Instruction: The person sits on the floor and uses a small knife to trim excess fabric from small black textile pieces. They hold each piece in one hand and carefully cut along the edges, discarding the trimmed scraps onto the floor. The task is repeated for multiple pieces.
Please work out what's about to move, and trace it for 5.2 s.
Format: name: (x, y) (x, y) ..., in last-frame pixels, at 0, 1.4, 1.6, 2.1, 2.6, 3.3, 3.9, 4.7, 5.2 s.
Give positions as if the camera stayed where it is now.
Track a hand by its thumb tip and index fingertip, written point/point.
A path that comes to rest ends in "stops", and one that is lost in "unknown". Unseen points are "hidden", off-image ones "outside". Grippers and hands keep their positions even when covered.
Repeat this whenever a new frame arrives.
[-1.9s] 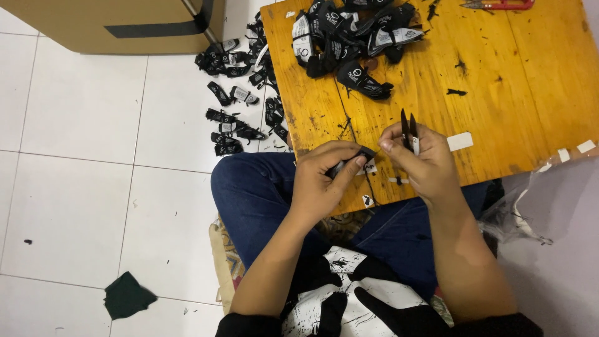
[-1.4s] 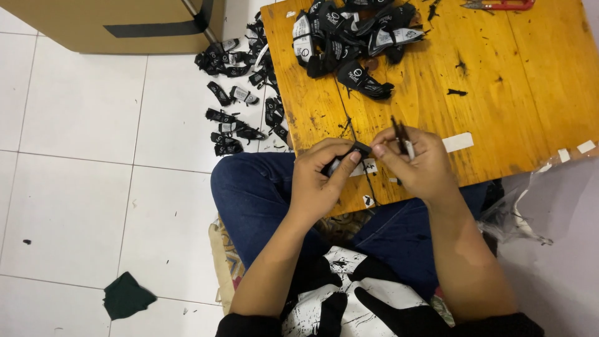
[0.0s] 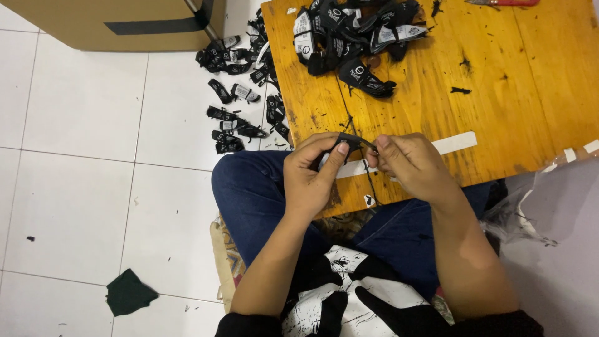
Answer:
black thread snips with white handle: (373, 147) (376, 145) (373, 146) (371, 144) (372, 146) (370, 145) (369, 147) (369, 147) (399, 152)
right hand: (381, 131)/(379, 176) (384, 131)/(372, 170) (378, 128)/(377, 172) (376, 129)/(374, 174) (376, 128)/(374, 172) (378, 132)/(374, 172) (375, 132)/(370, 173) (376, 134)/(373, 173) (375, 164)/(382, 146)

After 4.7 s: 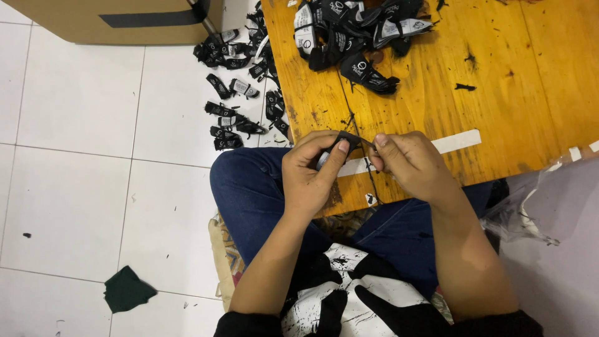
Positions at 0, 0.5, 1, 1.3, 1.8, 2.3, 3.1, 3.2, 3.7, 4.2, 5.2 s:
black fabric piece with white label: (341, 145) (350, 149) (355, 156) (357, 153) (366, 156) (364, 160) (355, 159) (355, 159) (352, 158) (354, 162) (341, 152)
black thread snips with white handle: (372, 145) (402, 150) (393, 160) (390, 156) (396, 143) (402, 143) (416, 137) (415, 136) (420, 128) (448, 116) (399, 145)
left hand: (346, 141)/(348, 141) (348, 143)/(353, 140) (347, 143)/(359, 128) (368, 167)/(358, 116) (364, 167)/(365, 138) (364, 163)/(362, 147) (357, 160)/(361, 162) (361, 159)/(363, 160) (362, 156)/(364, 153) (367, 160)/(367, 154) (356, 151)/(352, 147)
right hand: (379, 132)/(376, 172) (378, 163)/(385, 144) (358, 165)/(361, 157) (368, 151)/(365, 154) (377, 139)/(373, 148) (379, 144)/(375, 152) (381, 144)/(380, 141) (384, 143)/(379, 142) (393, 129)/(386, 134) (424, 115)/(413, 126) (410, 129)/(370, 150)

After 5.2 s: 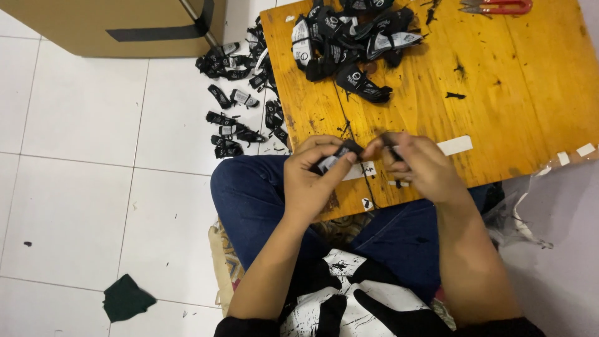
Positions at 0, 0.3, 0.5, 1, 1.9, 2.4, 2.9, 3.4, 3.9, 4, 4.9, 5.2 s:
black fabric piece with white label: (337, 157) (327, 152) (327, 151) (329, 150) (329, 150) (327, 150) (326, 149) (327, 149) (327, 150) (328, 151) (329, 152) (332, 154)
black thread snips with white handle: (392, 151) (365, 152) stops
left hand: (351, 157)/(348, 153) (341, 149)/(337, 145) (342, 147)/(337, 142) (342, 145)/(338, 140) (342, 145)/(340, 140) (340, 144)/(337, 139) (339, 144)/(335, 140) (340, 144)/(336, 141) (341, 145)/(337, 141) (341, 145)/(337, 141) (342, 147)/(338, 144) (345, 149)/(341, 145)
right hand: (402, 135)/(365, 156) (373, 139)/(369, 177) (369, 136)/(367, 175) (368, 135)/(370, 175) (369, 136)/(373, 176) (371, 137)/(377, 178) stops

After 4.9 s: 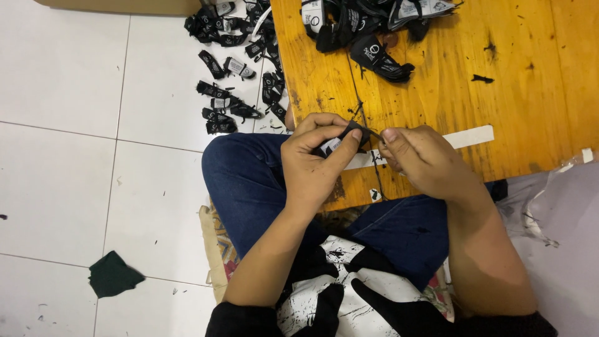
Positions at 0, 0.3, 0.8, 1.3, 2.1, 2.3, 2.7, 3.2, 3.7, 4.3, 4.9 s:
black fabric piece with white label: (343, 139) (346, 141) (349, 145) (349, 143) (351, 146) (350, 145) (351, 146) (351, 146) (349, 143) (353, 150) (353, 146)
black thread snips with white handle: (379, 138) (379, 138) (380, 140) (380, 140) (380, 141) (382, 141) (381, 141) (381, 140) (409, 121) (412, 126) (425, 124)
left hand: (359, 134)/(354, 130) (362, 136)/(358, 132) (364, 138)/(362, 132) (365, 139)/(362, 133) (367, 139)/(365, 134) (367, 140)/(364, 134) (367, 140)/(364, 134) (367, 140)/(364, 134) (359, 136)/(361, 131) (367, 144)/(373, 137) (362, 142)/(367, 134)
right hand: (388, 125)/(399, 170) (389, 123)/(398, 168) (387, 126)/(388, 165) (390, 127)/(387, 166) (387, 128)/(387, 169) (389, 127)/(389, 168) (387, 127)/(390, 169) (387, 127)/(389, 167) (418, 117)/(393, 146) (417, 111)/(402, 117) (387, 134)/(389, 130)

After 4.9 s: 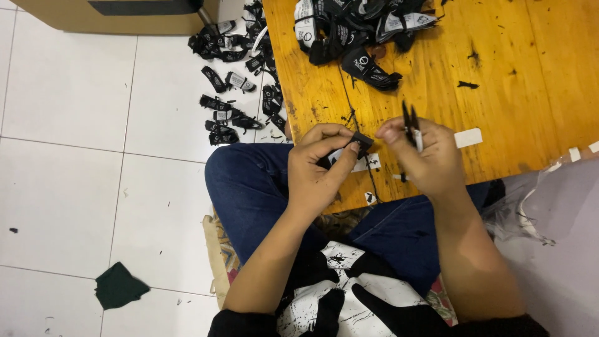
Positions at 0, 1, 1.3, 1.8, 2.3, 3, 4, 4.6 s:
black fabric piece with white label: (345, 150) (369, 152) (366, 150) (362, 148) (360, 152) (355, 157) (350, 154) (349, 155)
black thread snips with white handle: (413, 127) (402, 138) (410, 133) (399, 140) (406, 139) (415, 134) (423, 129) (453, 114)
left hand: (353, 146)/(357, 138) (361, 145)/(367, 142) (362, 153)/(362, 140) (372, 144)/(364, 145) (371, 155)/(367, 139) (373, 152)/(372, 149) (367, 149)/(365, 146) (366, 150)/(364, 145)
right hand: (378, 138)/(379, 134) (385, 136)/(374, 136) (372, 149)/(376, 134) (382, 135)/(372, 135) (386, 135)/(376, 138) (382, 144)/(379, 142) (381, 138)/(381, 138) (425, 110)/(418, 120)

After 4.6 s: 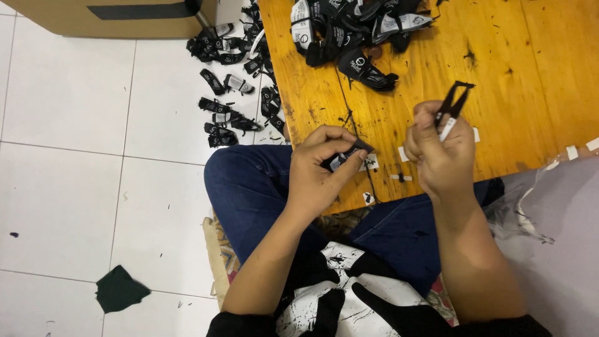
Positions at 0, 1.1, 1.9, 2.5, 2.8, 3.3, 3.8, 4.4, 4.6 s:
black fabric piece with white label: (346, 155) (329, 146) (330, 146) (333, 148) (335, 149) stops
black thread snips with white handle: (449, 114) (365, 141) (366, 142) (368, 143) (368, 143) (367, 142) (368, 143) (369, 137) (399, 128)
left hand: (363, 151)/(362, 146) (347, 140)/(343, 132) (347, 141)/(344, 133) (351, 144)/(348, 137) stops
right hand: (422, 110)/(415, 120) (374, 126)/(375, 168) (375, 128)/(381, 170) (377, 126)/(378, 170) (377, 128)/(379, 174) (372, 126)/(385, 172) (375, 128)/(387, 171) (381, 127)/(389, 174) (407, 120)/(381, 148)

